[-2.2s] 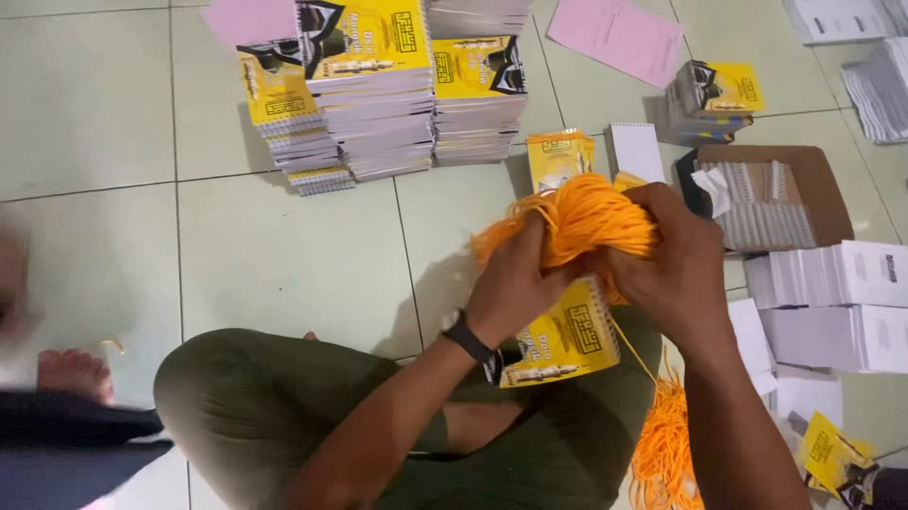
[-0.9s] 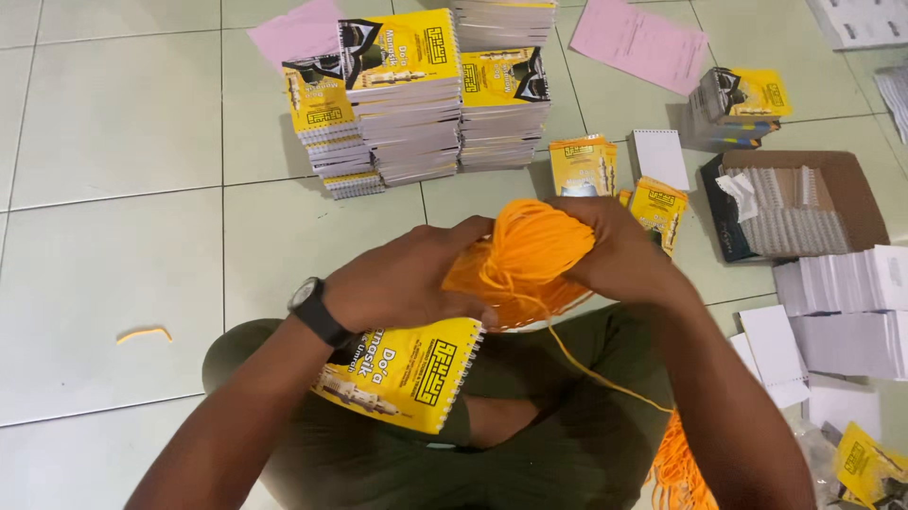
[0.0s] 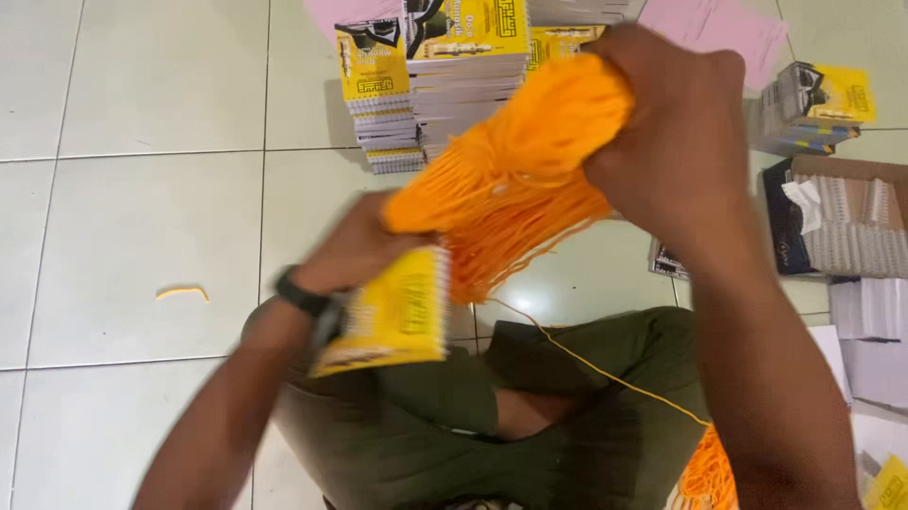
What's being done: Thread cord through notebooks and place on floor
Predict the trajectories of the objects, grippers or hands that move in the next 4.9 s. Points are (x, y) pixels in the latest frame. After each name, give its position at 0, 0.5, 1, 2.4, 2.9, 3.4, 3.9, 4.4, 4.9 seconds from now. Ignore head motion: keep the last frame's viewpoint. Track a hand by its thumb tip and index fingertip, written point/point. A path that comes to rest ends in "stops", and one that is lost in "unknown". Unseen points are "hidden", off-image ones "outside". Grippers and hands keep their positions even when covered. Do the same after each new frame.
bundle of orange cords: (511, 159) (355, 177) (363, 228) stops
yellow spiral notebook: (386, 315) (215, 279) (248, 277) (239, 270) (481, 408) (488, 391) (502, 382) (507, 393) (506, 383)
single orange cord: (596, 368) (543, 330) (543, 330) (565, 287) (655, 318) (669, 325) (663, 320) stops
left hand: (443, 247)/(440, 236) (223, 198)/(231, 188) (270, 241)/(267, 189) (217, 215)/(259, 182) (531, 314)/(537, 328) (482, 319)/(507, 332) (484, 321)/(496, 334) (491, 325)/(507, 338) (491, 325)/(498, 333)
right hand: (599, 134)/(584, 86) (469, 208)/(446, 158) (492, 260)/(491, 210) outside/(904, 376) (549, 310)/(529, 322) (591, 320)/(580, 304) (581, 333)/(579, 325) (566, 327)/(566, 318) (569, 341)/(558, 338)

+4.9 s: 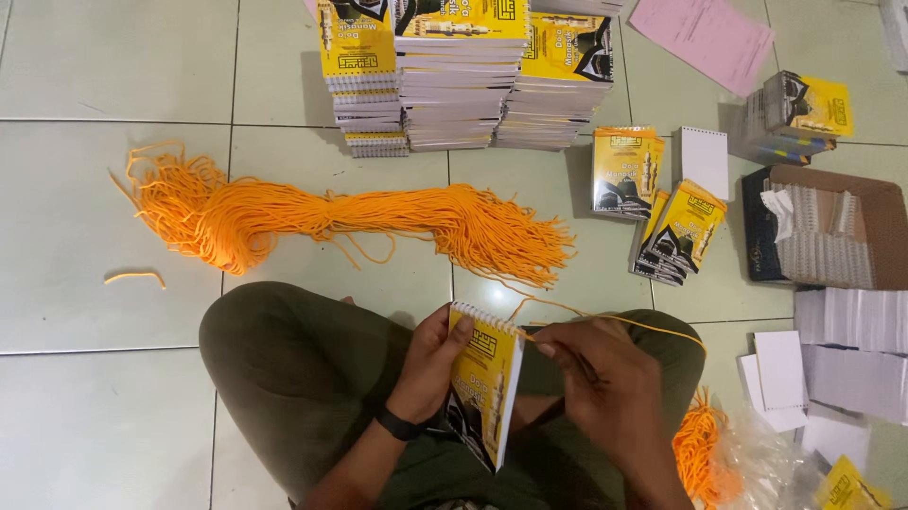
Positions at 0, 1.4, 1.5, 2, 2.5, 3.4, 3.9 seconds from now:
yellow spiral notebook: (482, 382) (480, 373) (480, 372) (478, 371) (477, 372) (481, 366) (470, 309)
left hand: (470, 322)/(476, 330) (472, 328)/(468, 327) (472, 328)/(466, 326) (470, 329)/(467, 324) (472, 332)/(467, 328) (458, 312)/(481, 291) (246, 150)/(291, 156)
right hand: (550, 344)/(540, 340) (548, 354)/(546, 321) (542, 355)/(543, 323) (543, 358)/(549, 339) (554, 360)/(547, 328) (519, 350)/(534, 301) (497, 268)/(492, 258)

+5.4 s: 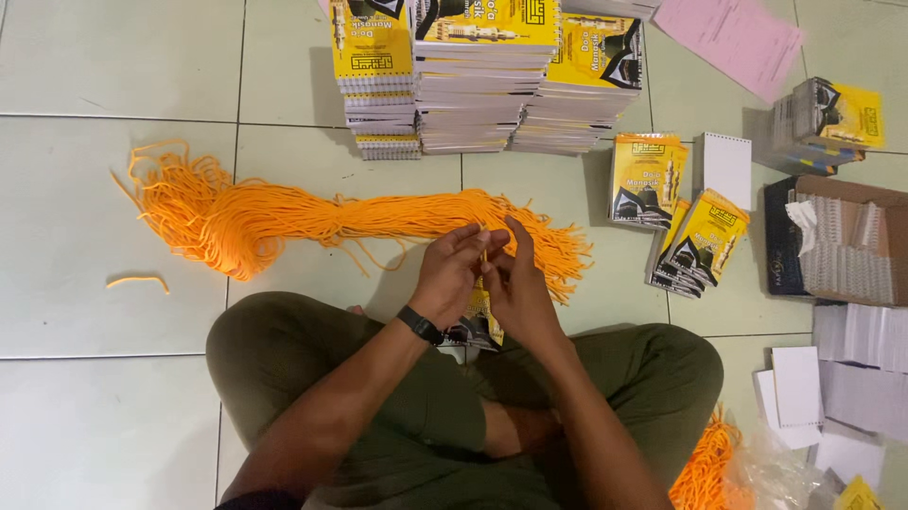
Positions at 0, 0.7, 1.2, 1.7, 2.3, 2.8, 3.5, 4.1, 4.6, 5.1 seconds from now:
single orange cord: (485, 252) (479, 254) (477, 252) (519, 281) (520, 292) (514, 286) (524, 272) (516, 291) (518, 294) (514, 301)
left hand: (484, 228)/(485, 224) (469, 224)/(476, 215) (466, 220)/(475, 213) (512, 261)/(518, 255) (521, 294)/(528, 287) (511, 257)/(518, 268) (526, 275)/(519, 264) (519, 270)/(524, 258) (517, 270)/(524, 268) (516, 274)/(509, 270)
right hand: (493, 267)/(508, 222) (518, 322)/(514, 325) (522, 328)/(518, 331) (529, 291)/(533, 266) (525, 290)/(526, 282) (522, 291)/(521, 287) (535, 262)/(530, 267) (530, 269)/(525, 268) (533, 272)/(524, 274) (523, 282)/(523, 284)

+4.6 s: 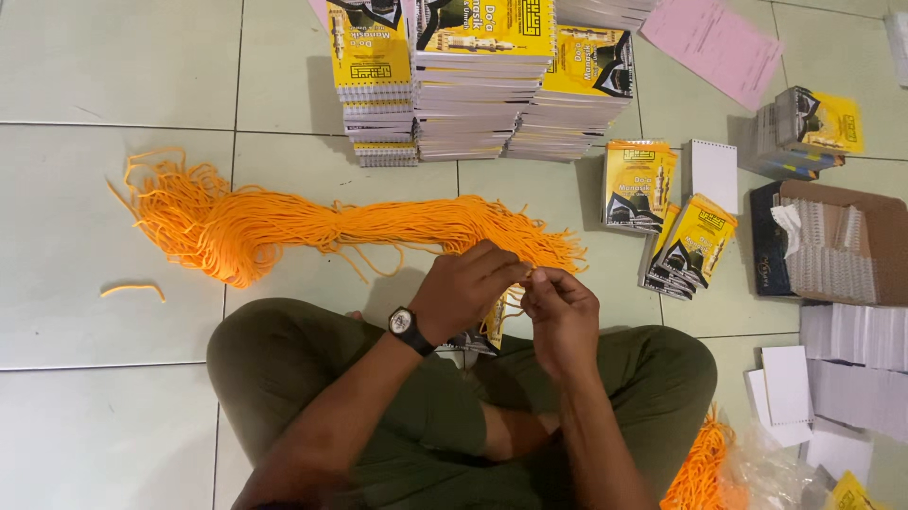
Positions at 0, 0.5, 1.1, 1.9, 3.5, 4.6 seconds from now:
yellow spiral notebook: (482, 331) (482, 331) (482, 331) (482, 331) (528, 430) (441, 262)
single orange cord: (519, 295) (515, 302) (513, 298) (514, 308) (635, 319) (687, 340)
left hand: (518, 270)/(525, 269) (518, 275)/(511, 271) (510, 262)/(500, 265) (509, 298)/(519, 289) (520, 348)/(535, 349) (419, 211)/(422, 219)
right hand: (533, 273)/(524, 276) (523, 283)/(523, 285) (516, 278)/(514, 279) (515, 285)/(515, 293) (795, 188)/(789, 188) outside

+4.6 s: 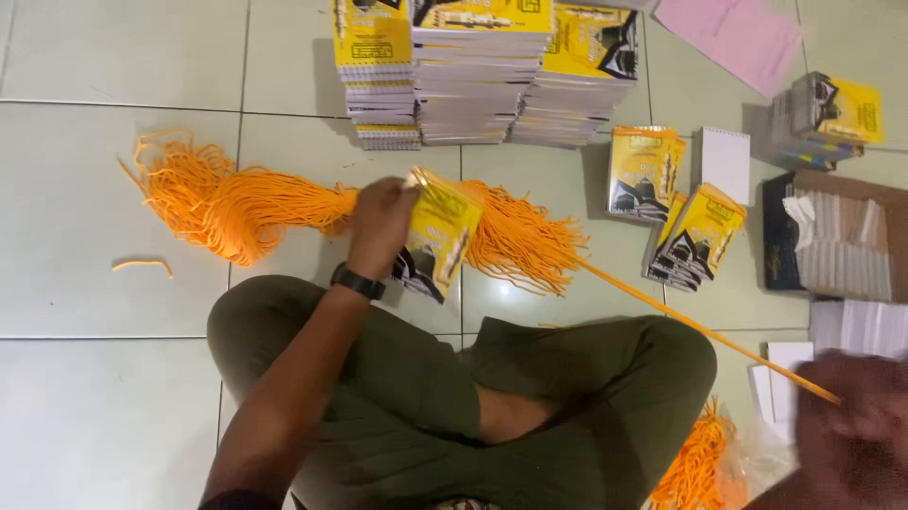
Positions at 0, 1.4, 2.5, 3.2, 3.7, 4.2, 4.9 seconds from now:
yellow spiral notebook: (433, 235) (553, 363) (514, 308) (502, 312) (500, 312) (499, 306) (516, 295)
single orange cord: (681, 319) (573, 323) (533, 264) (510, 261) (515, 255) (515, 248) (514, 236)
left hand: (417, 189)/(421, 198) (538, 292)/(556, 309) (514, 262)/(515, 254) (481, 250)/(490, 254) (490, 254)/(500, 243) (479, 248)/(490, 241) (479, 241)/(487, 226)
right hand: outside (566, 297)/(561, 289) (544, 257)/(542, 256) (526, 263)/(511, 251) (506, 261)/(503, 253) (517, 257)/(523, 254) (530, 299)/(530, 274)

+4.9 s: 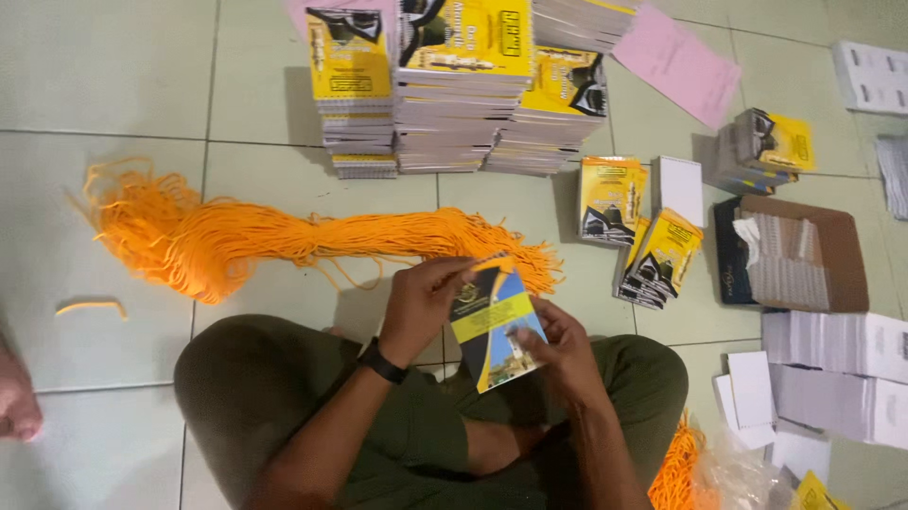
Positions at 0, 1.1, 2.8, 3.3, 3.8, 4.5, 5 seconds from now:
bundle of orange cords: (324, 237) (324, 237) (344, 245) (341, 233) (368, 256) stops
yellow spiral notebook: (498, 323) (671, 239) stops
single orange cord: (492, 264) (679, 206) stops
yellow spiral notebook: (465, 34) (465, 34) (465, 34) (465, 34) (465, 28) (500, 299) (500, 325)
single orange cord: hidden hidden hidden hidden (711, 343) (623, 307) (617, 334)
left hand: (464, 274)/(471, 259) (451, 248)/(462, 250) (368, 241)/(373, 226) (327, 232)/(338, 203) (485, 101)/(512, 9) (470, 277)/(479, 280) (474, 300)/(472, 271)
right hand: (515, 330)/(513, 304) (587, 267)/(586, 254) unknown

